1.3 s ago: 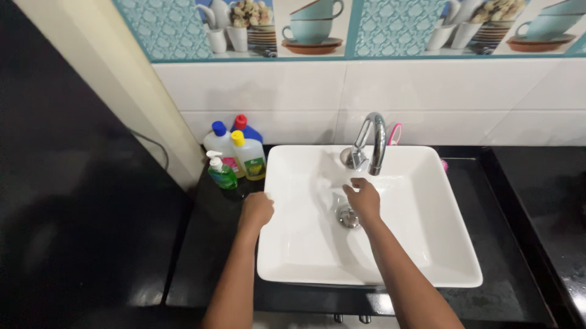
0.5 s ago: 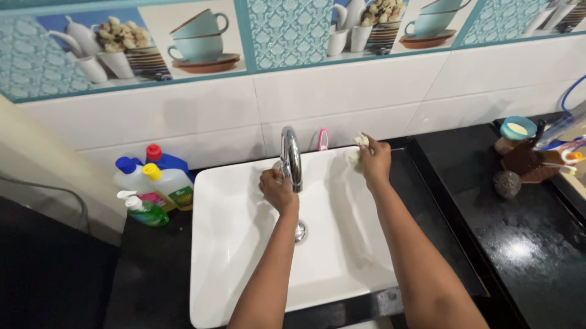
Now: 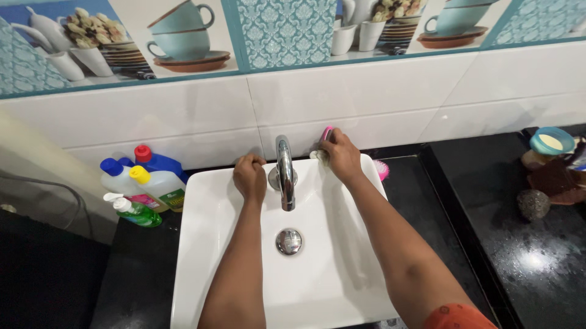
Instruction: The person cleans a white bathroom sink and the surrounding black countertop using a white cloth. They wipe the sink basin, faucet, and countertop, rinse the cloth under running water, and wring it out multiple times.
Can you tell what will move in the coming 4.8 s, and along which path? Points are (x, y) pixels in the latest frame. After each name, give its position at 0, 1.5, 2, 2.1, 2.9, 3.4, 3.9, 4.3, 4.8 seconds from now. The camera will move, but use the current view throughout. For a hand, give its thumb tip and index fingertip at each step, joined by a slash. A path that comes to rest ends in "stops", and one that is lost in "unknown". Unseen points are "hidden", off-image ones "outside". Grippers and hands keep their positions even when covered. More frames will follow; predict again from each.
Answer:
white cloth: (319, 155) hidden hidden hidden (376, 246) (390, 232) (359, 169) (368, 195) (362, 162)
long-handled pink scrub brush: (381, 171) (381, 171) (381, 171) (381, 171) (381, 171) (410, 238) (418, 207) (434, 206) (434, 206)
left hand: (254, 165)/(261, 164) (256, 158)/(259, 158) (257, 163)/(256, 155) (254, 165)/(252, 156) (370, 238)/(370, 222) (444, 273)/(406, 238) (388, 191)/(367, 165) (408, 213)/(374, 194) (383, 175)/(366, 161)
right hand: (325, 152)/(323, 148) (348, 153)/(351, 150) (390, 200)/(389, 199) (399, 214)/(390, 216) (392, 246)/(387, 227) (424, 268)/(427, 254) (434, 218)/(432, 208) (420, 212)/(415, 212) (403, 226)/(399, 220)

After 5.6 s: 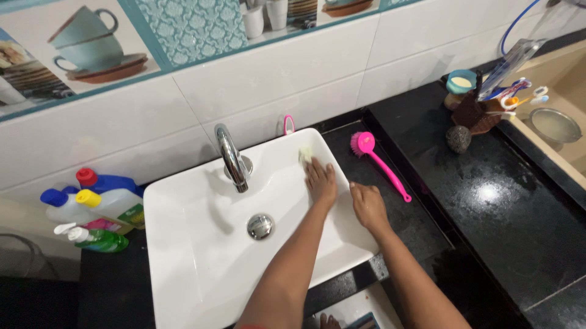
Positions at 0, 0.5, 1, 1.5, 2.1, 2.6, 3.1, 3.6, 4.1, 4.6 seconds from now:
white cloth: (306, 157) (328, 207) (307, 273) (232, 306) (189, 279) (200, 281) (210, 282) (253, 224) (261, 215) (259, 210)
left hand: (331, 166)/(312, 159) (365, 217)/(341, 207) (312, 300)/(305, 274) (241, 326)/(236, 307) (174, 287)/(181, 283) (187, 216)/(188, 212) (213, 268)/(214, 271) (260, 218)/(262, 212) (251, 203)/(259, 194) (261, 197)/(258, 197)
right hand: (354, 186)/(352, 188) (374, 178)/(354, 178) (302, 211)/(304, 214) (244, 252)/(250, 255) (243, 261)/(249, 255) (245, 262)/(248, 254) (252, 211)/(257, 184) (254, 221)/(241, 211) (274, 198)/(262, 204) (270, 192)/(254, 197)

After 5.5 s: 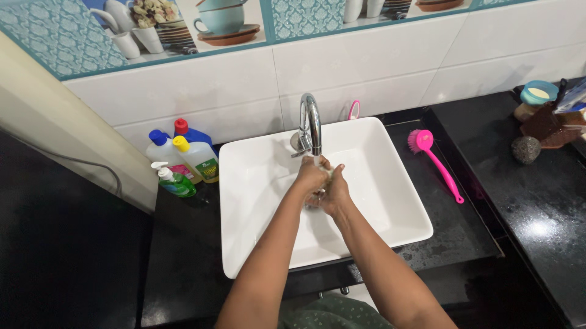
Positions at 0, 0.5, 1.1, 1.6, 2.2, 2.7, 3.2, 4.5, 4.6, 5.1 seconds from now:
white cloth: (324, 175) (322, 174) (319, 172) (313, 184) (313, 164) (328, 169) (342, 174) (355, 182) (368, 177) (473, 184)
left hand: (328, 174)/(328, 169) (329, 160)/(318, 166) (318, 176)/(313, 168) (299, 170)/(307, 170) (298, 172)/(314, 175) (299, 159)/(301, 153) (323, 175)/(321, 187) (329, 182)/(331, 179) (329, 184)/(337, 186) (454, 200)/(455, 167)
right hand: (341, 166)/(319, 166) (325, 159)/(306, 162) (324, 160)/(310, 160) (316, 171)/(308, 172) (307, 153)/(310, 169) (317, 161)/(319, 176) (337, 174)/(331, 173) (383, 170)/(384, 171) (408, 163)/(409, 164) (491, 170)/(489, 163)

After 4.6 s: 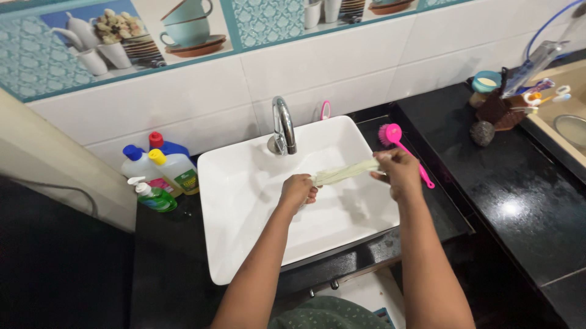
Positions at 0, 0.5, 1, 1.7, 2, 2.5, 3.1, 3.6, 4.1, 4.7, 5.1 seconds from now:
white cloth: (345, 172) (440, 168) (451, 199) (476, 197) (460, 184) (462, 196) (454, 195) (473, 169) (441, 193) (447, 197) (424, 219)
left hand: (310, 182)/(318, 184) (424, 184)/(423, 154) (475, 188)/(463, 182) (464, 197)/(460, 192) (446, 167)/(445, 167) (472, 183)/(463, 179) (462, 179)/(461, 176) (435, 146)/(437, 145) (424, 159)/(424, 160) (425, 174)/(427, 176) (412, 194)/(414, 190)
right hand: (381, 154)/(381, 156) (452, 154)/(451, 147) (480, 199)/(484, 194) (520, 182)/(499, 186) (470, 192)/(476, 175) (482, 180)/(477, 168) (471, 173)/(461, 178) (519, 175)/(512, 175) (488, 189)/(483, 193) (485, 204)/(480, 205) (454, 221)/(450, 227)

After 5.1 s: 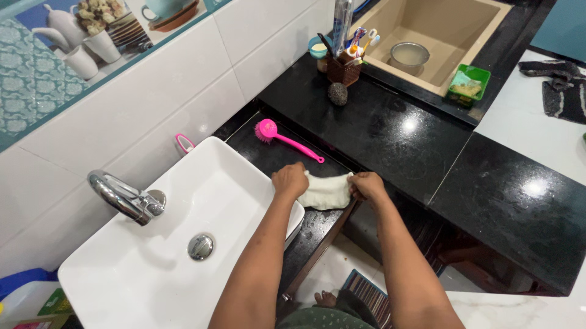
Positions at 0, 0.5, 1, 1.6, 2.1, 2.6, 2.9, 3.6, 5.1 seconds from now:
white cloth: (326, 191) (322, 187) (326, 180) (331, 162) (328, 167) (339, 174) (363, 182) (487, 176) (407, 128)
left hand: (303, 177)/(304, 172) (305, 178)/(308, 167) (309, 168)/(311, 161) (318, 166)/(319, 160) (322, 161)/(325, 160) (336, 168)/(331, 163) (357, 177)/(355, 173) (374, 148)/(376, 138) (356, 119)/(339, 111)
right hand: (350, 178)/(350, 184) (329, 199)/(321, 190) (339, 171)/(332, 164) (337, 156)/(334, 151) (329, 158)/(330, 154) (364, 169)/(363, 169) (364, 184)/(378, 181) (485, 190)/(497, 185) (402, 141)/(406, 121)

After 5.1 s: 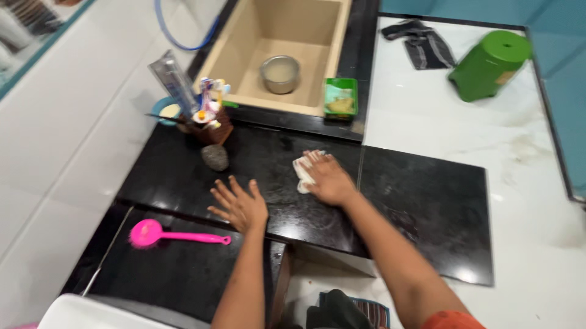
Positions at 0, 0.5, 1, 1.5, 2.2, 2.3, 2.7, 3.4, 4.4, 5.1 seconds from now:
white cloth: (309, 170) (477, 221) (340, 233) (487, 256) (413, 184) (458, 188) (292, 165) (319, 223) (283, 205) (279, 202)
long-handled pink scrub brush: (178, 236) (178, 236) (178, 236) (178, 236) (178, 236) (178, 236) (178, 236) (178, 236) (167, 246) (163, 246)
left hand: (252, 182)/(230, 178) (265, 188)/(247, 182) (333, 199)/(336, 197) (338, 208)/(334, 200) (325, 202)/(314, 189) (327, 201)/(316, 188) (281, 207)/(278, 196) (197, 228)/(176, 240) (176, 237)/(183, 241) (175, 237)/(182, 242)
right hand: (309, 186)/(305, 162) (461, 220)/(491, 210) (321, 250)/(328, 225) (477, 252)/(510, 248) (400, 195)/(425, 177) (439, 185)/(473, 176) (278, 175)/(294, 151) (308, 241)/(309, 208) (273, 219)/(277, 189) (267, 216)/(275, 187)

